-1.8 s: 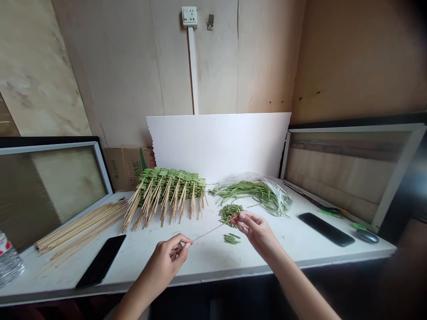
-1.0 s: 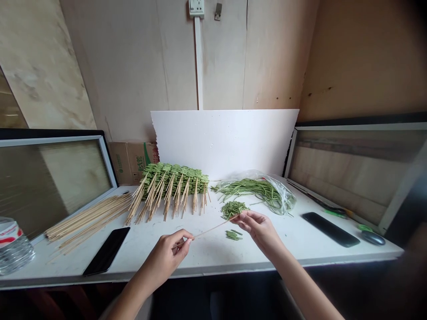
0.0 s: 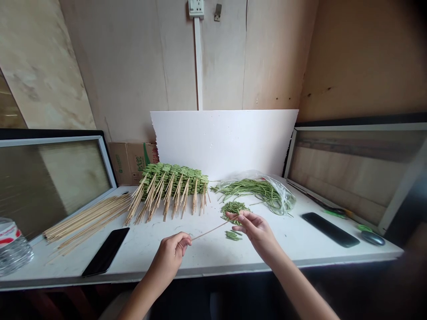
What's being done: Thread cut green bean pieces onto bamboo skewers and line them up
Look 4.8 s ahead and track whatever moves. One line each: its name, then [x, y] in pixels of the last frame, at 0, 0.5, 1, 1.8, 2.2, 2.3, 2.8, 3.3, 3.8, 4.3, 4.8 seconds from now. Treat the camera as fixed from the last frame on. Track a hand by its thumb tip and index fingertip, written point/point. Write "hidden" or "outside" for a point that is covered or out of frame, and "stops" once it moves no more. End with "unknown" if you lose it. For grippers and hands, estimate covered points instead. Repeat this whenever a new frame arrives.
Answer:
bamboo skewer: [209, 231] [210, 230] [209, 233] [208, 237] [208, 243] [208, 244] [204, 233] [206, 233] [214, 235] [214, 236] [214, 240]
cut green bean piece: [236, 216] [235, 216] [230, 219] [224, 227] [224, 229] [223, 230] [216, 222] [216, 223] [222, 228] [222, 230] [222, 233]
cut green bean piece: hidden hidden hidden hidden hidden hidden hidden [238, 225] [239, 216] stops
left hand: [188, 238]/[189, 248] [192, 237]/[193, 246] [192, 239]/[195, 250] [192, 245]/[196, 255] [198, 244]/[197, 263] [199, 244]/[198, 264] [195, 238]/[194, 254] [196, 239]/[194, 255] [199, 244]/[196, 260] [199, 244]/[197, 261] [200, 247]/[195, 264]
right hand: [240, 216]/[236, 219] [240, 213]/[236, 216] [232, 218]/[230, 221] [226, 225]/[225, 228] [225, 229]/[224, 231] [224, 231]/[223, 233] [233, 232]/[232, 230] [236, 226]/[236, 228] [243, 215]/[240, 214] [243, 214]/[238, 213] [242, 219]/[239, 217]

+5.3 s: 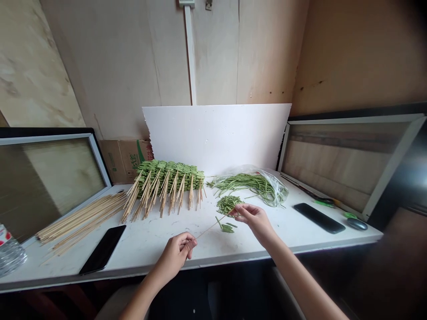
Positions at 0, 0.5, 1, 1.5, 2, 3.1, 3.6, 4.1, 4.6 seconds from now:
bamboo skewer: [210, 228] [207, 229] [206, 228] [208, 226] [202, 225] [205, 226] [205, 225] [205, 228] [201, 224]
cut green bean piece: [219, 222] [217, 223] [215, 222] [217, 220] [212, 215] [212, 221] [213, 220] [215, 220] [210, 216]
cut green bean piece: [234, 210] [231, 210] [223, 215] [220, 219] [230, 212] [231, 212] [229, 212] [217, 219] [211, 214]
left hand: [197, 239]/[195, 246] [192, 236]/[191, 246] [189, 239]/[191, 248] [192, 236]/[194, 247] [189, 234]/[191, 245] [186, 235]/[188, 244] [187, 235]/[189, 244] [190, 236]/[192, 246] [185, 233]/[189, 241]
right hand: [237, 206]/[234, 209] [235, 208]/[231, 209] [226, 216]/[224, 218] [221, 219]/[220, 222] [230, 212]/[229, 214] [235, 210]/[231, 211] [234, 210]/[230, 210] [220, 219]/[219, 221] [231, 221]/[229, 221]

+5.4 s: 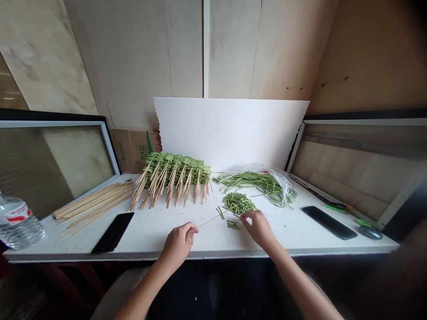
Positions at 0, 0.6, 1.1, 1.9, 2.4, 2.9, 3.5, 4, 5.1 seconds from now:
cut green bean piece: [241, 219] [237, 209] [237, 210] [227, 216] [220, 207] [221, 209] [225, 212] [224, 214] [220, 210]
cut green bean piece: hidden hidden hidden hidden [235, 221] [240, 211] [237, 209] [237, 211] [222, 209]
right hand: [240, 217]/[240, 219] [246, 204]/[240, 208] [245, 205]/[240, 209] [229, 214]/[226, 218] [235, 220]/[232, 219] [241, 208]/[238, 213] [245, 205]/[240, 207] [243, 208]/[239, 210] [232, 223]/[232, 224]

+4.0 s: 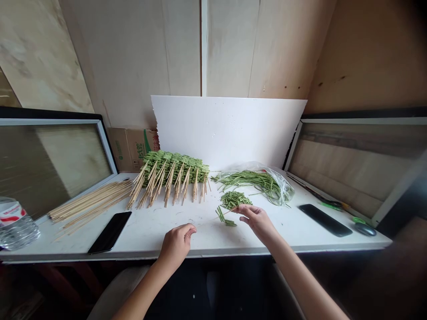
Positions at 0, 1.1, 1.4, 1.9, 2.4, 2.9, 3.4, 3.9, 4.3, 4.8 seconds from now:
cut green bean piece: [219, 215] [215, 210] [216, 211] [217, 210] [219, 212] [218, 213] [217, 215] [221, 215] [214, 208] [214, 209]
cut green bean piece: [235, 209] [219, 207] [220, 209] [221, 207] [223, 210] [222, 211] [221, 212] [225, 213] [218, 206] [218, 206]
cut green bean piece: hidden [230, 222] [231, 218] [236, 209] [236, 206] [234, 207] [234, 208] [228, 213] [219, 205] [220, 206]
right hand: [240, 206]/[236, 208] [230, 221]/[230, 222] [230, 220]/[229, 220] [240, 206]/[240, 210] [243, 203]/[238, 205] [241, 204]/[236, 206] [240, 205]/[236, 207] [230, 211]/[228, 214] [231, 216]/[230, 215] [232, 218]/[232, 217]

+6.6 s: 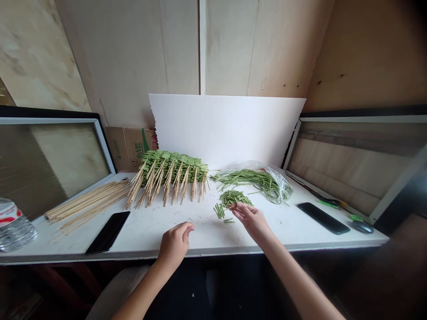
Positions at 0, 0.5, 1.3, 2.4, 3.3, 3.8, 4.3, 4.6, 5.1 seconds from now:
cut green bean piece: [232, 206] [230, 207] [221, 204] [222, 207] [224, 208] stops
cut green bean piece: hidden hidden [231, 220] [235, 207] stops
right hand: [240, 202]/[235, 205] [235, 206]/[231, 207] [234, 220]/[231, 219] [239, 203]/[235, 206] [241, 202]/[237, 206] [241, 203]/[237, 208] [239, 204]/[236, 204] [239, 204]/[235, 206] [237, 205]/[233, 207]

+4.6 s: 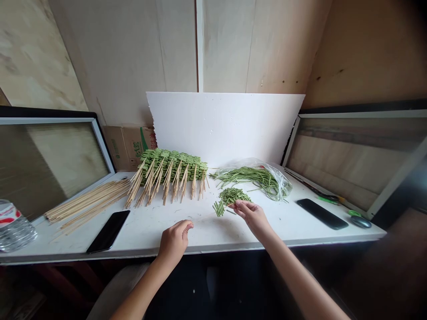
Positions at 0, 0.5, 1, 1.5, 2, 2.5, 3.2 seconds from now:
left hand: [187, 226]/[193, 229] [186, 228]/[193, 231] [192, 224]/[193, 228] [185, 224]/[189, 228] [175, 229]/[187, 227] stops
right hand: [238, 201]/[234, 204] [236, 203]/[232, 204] [236, 201]/[233, 203] [233, 203]/[230, 206] [231, 206]/[228, 209] [231, 206]/[229, 204] [230, 208]/[229, 211]

